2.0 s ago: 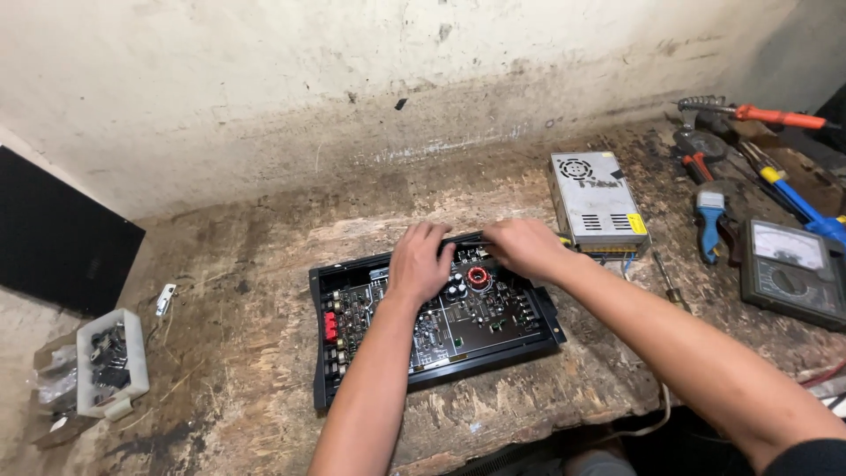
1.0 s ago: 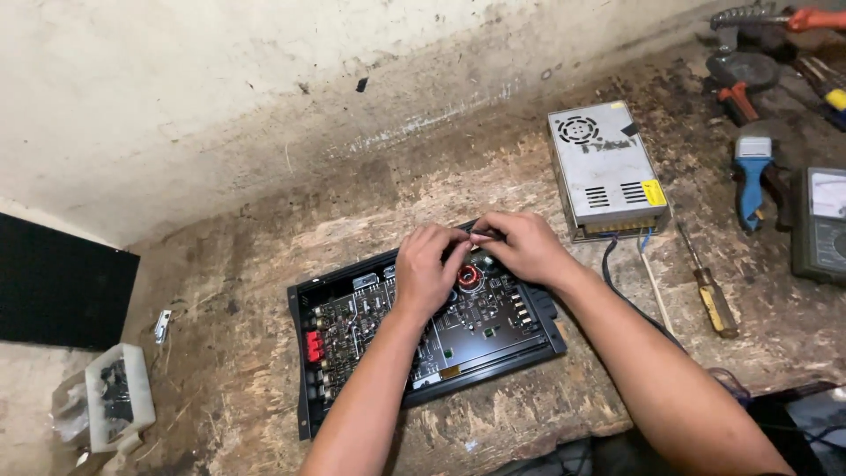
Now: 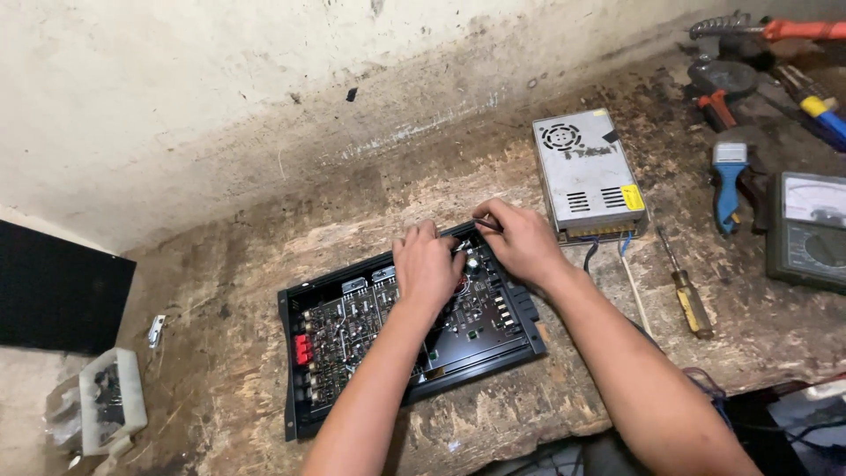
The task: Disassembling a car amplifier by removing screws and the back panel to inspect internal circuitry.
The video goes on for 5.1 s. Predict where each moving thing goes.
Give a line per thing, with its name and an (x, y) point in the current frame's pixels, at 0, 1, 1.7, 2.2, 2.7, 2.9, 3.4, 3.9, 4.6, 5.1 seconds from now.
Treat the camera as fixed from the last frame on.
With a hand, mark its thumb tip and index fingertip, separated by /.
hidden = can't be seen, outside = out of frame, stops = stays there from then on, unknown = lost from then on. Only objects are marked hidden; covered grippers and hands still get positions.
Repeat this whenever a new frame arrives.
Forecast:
open black car amplifier: (412, 328) (412, 328) (412, 328) (412, 328) (412, 328) (412, 328) (412, 328) (394, 333) (376, 345) (372, 345)
yellow and black screwdriver: (486, 225) hidden (505, 216) (527, 200) (496, 202) (494, 205) (488, 197) (378, 233) (318, 246) (314, 247)
small metal transistor clamp: (463, 246) (455, 236) (457, 231) (350, 212) (254, 264) (222, 280) (158, 315) stops
left hand: (462, 255)/(455, 247) (451, 235)/(455, 230) (452, 238)/(454, 223) (343, 212)/(344, 200) (161, 291)/(159, 293) (165, 301)/(158, 306) (245, 252)/(239, 248) (327, 272)/(343, 255) (334, 277)/(336, 270) (336, 278)/(336, 273)
right hand: (482, 229)/(476, 217) (462, 230)/(458, 224) (472, 236)/(472, 221) (497, 204)/(496, 195) (485, 218)/(482, 193) (483, 213)/(488, 181) (489, 211)/(496, 183) (376, 228)/(385, 197) (308, 248)/(300, 219) (305, 250)/(298, 222)

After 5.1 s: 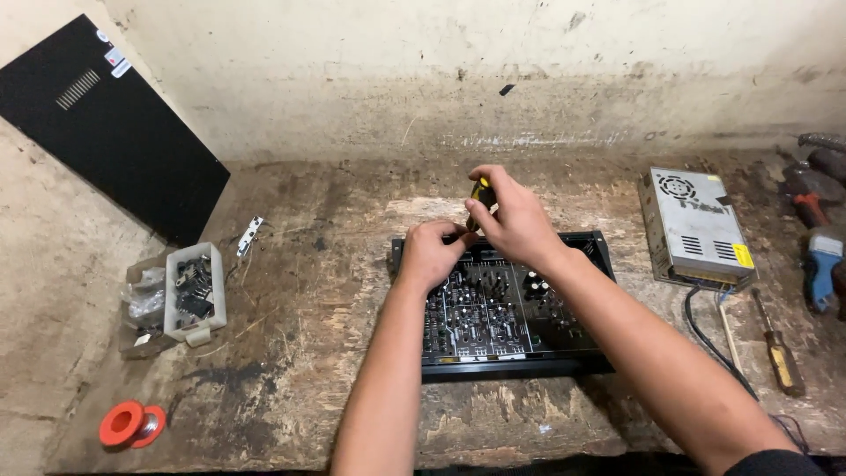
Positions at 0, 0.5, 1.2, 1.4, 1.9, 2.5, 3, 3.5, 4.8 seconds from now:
yellow and black screwdriver: (480, 201) (471, 203) (458, 215) (461, 215) (456, 222) (465, 230) (489, 230) (586, 326) (521, 212)
left hand: (475, 239)/(471, 236) (472, 238)/(467, 235) (478, 224)/(463, 222) (478, 220)/(472, 226) (478, 221)/(464, 227) (456, 259)/(447, 264) (454, 260)/(453, 263) (288, 207)/(284, 222) (481, 259)/(504, 248)
right hand: (471, 202)/(474, 174) (450, 192)/(478, 186) (442, 202)/(467, 194) (459, 207)/(463, 194) (448, 210)/(453, 194) (441, 210)/(456, 195) (493, 227)/(489, 219) (606, 331)/(607, 318) (514, 216)/(517, 195)

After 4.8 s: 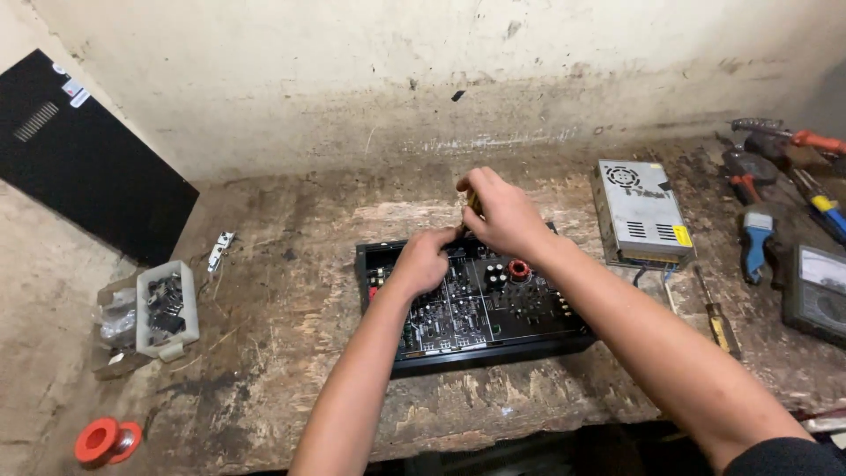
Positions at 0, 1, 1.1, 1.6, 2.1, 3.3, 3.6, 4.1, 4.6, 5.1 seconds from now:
open black car amplifier: (473, 301) (473, 303) (473, 303) (473, 303) (473, 303) (473, 303) (473, 303) (450, 297) (520, 309) (504, 339)
yellow and black screwdriver: (469, 209) (463, 216) (453, 210) hidden hidden (687, 374) (609, 358) (722, 420) (726, 426) (773, 376)
left hand: (440, 255)/(461, 244) (460, 231)/(459, 212) (461, 230)/(466, 220) (454, 256)/(443, 259) (449, 264)/(442, 265) (227, 260)/(216, 265) (381, 223)/(365, 221) (404, 288)/(375, 292) (496, 371)/(473, 324) (554, 360)/(518, 371)
right hand: (464, 213)/(464, 193) (461, 211)/(460, 196) (452, 213)/(450, 198) (428, 227)/(433, 214) (449, 215)/(451, 205) (697, 378)/(722, 371) (624, 378)/(644, 357) (735, 439)/(754, 427) (738, 447)/(779, 436) (779, 378)/(835, 355)

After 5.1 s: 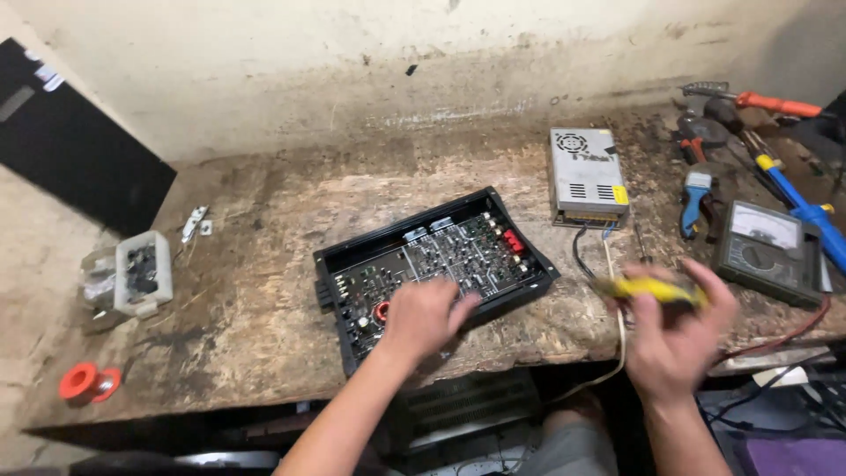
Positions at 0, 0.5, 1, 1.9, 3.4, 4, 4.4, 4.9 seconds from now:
open black car amplifier: (434, 280) (421, 273) (420, 269) (419, 265) (428, 272) (418, 266) stops
yellow and black screwdriver: (632, 287) (418, 182) (411, 183) (401, 178) hidden hidden (424, 174) (432, 178)
left hand: (474, 295)/(446, 308) (390, 256)/(408, 218) (401, 253)/(408, 218) (397, 249)/(406, 218) (414, 244)/(405, 236) stops
right hand: (637, 289)/(678, 264) (413, 185)/(410, 151) (402, 187)/(399, 161) (394, 187)/(389, 166) (392, 196)/(386, 178) (402, 199)/(405, 197) (399, 210)/(412, 205) (407, 212)/(413, 214)

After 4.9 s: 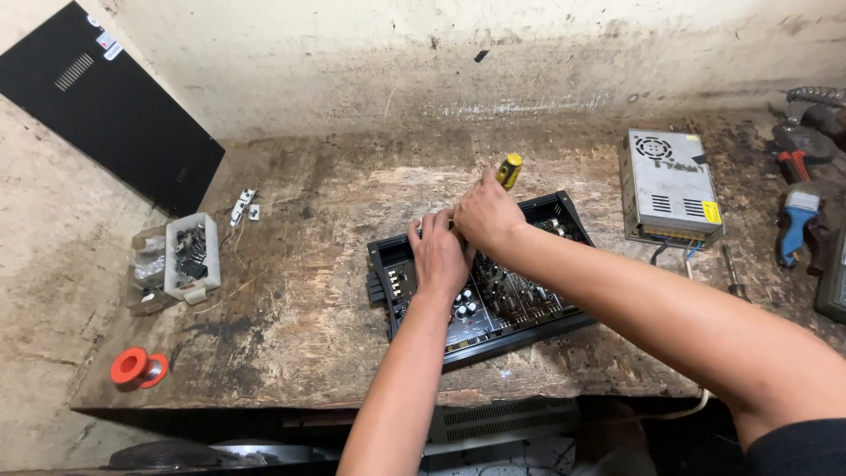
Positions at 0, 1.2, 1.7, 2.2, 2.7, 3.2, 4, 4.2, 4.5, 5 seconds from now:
open black car amplifier: (484, 282) (484, 282) (503, 287) (499, 286) (497, 285) (493, 287) stops
yellow and black screwdriver: (504, 178) (653, 291) (602, 213) (537, 179) (536, 177) (522, 191) (554, 175) (561, 171) (538, 169) (548, 174)
left hand: (471, 246)/(465, 238) (258, 223)/(252, 222) (479, 223)/(498, 199) (485, 234)/(513, 213) (487, 232)/(510, 216) (489, 233)/(508, 220) (502, 235)/(497, 231) stops
right hand: (473, 214)/(477, 216) (655, 291)/(658, 278) (594, 221)/(609, 195) (529, 183)/(531, 157) (528, 178)/(531, 153) (517, 188)/(519, 179) (521, 190)/(522, 182) (520, 197)/(523, 200) (502, 209)/(513, 204) (513, 210)/(517, 214)

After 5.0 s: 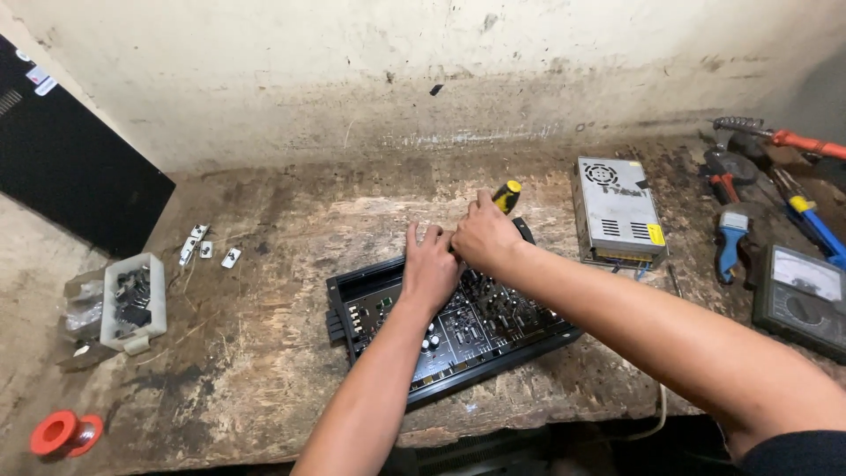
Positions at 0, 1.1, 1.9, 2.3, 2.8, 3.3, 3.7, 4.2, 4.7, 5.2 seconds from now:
open black car amplifier: (452, 315) (452, 315) (433, 314) (473, 343) (467, 323) (455, 274) (473, 303) (477, 317) (462, 316) (458, 309)
yellow and black screwdriver: (502, 202) hidden outside outside (601, 445) (640, 370) (644, 469) (644, 454) (641, 446) (642, 430)
left hand: (462, 264)/(457, 256) (222, 269)/(217, 263) (378, 290)/(358, 305) (441, 417)/(423, 365) (445, 447)/(446, 435) (465, 370)/(453, 363) (507, 437)/(500, 419) (610, 320)/(584, 314) (602, 305)/(569, 312) (597, 304)/(565, 316)
right hand: (471, 238)/(475, 241) (797, 439)/(802, 433) outside (590, 475)/(588, 458) (596, 419)/(587, 415) (628, 373)/(648, 344) outside/(643, 451) (645, 467)/(645, 443) (648, 457)/(639, 442) (634, 437)/(643, 423)

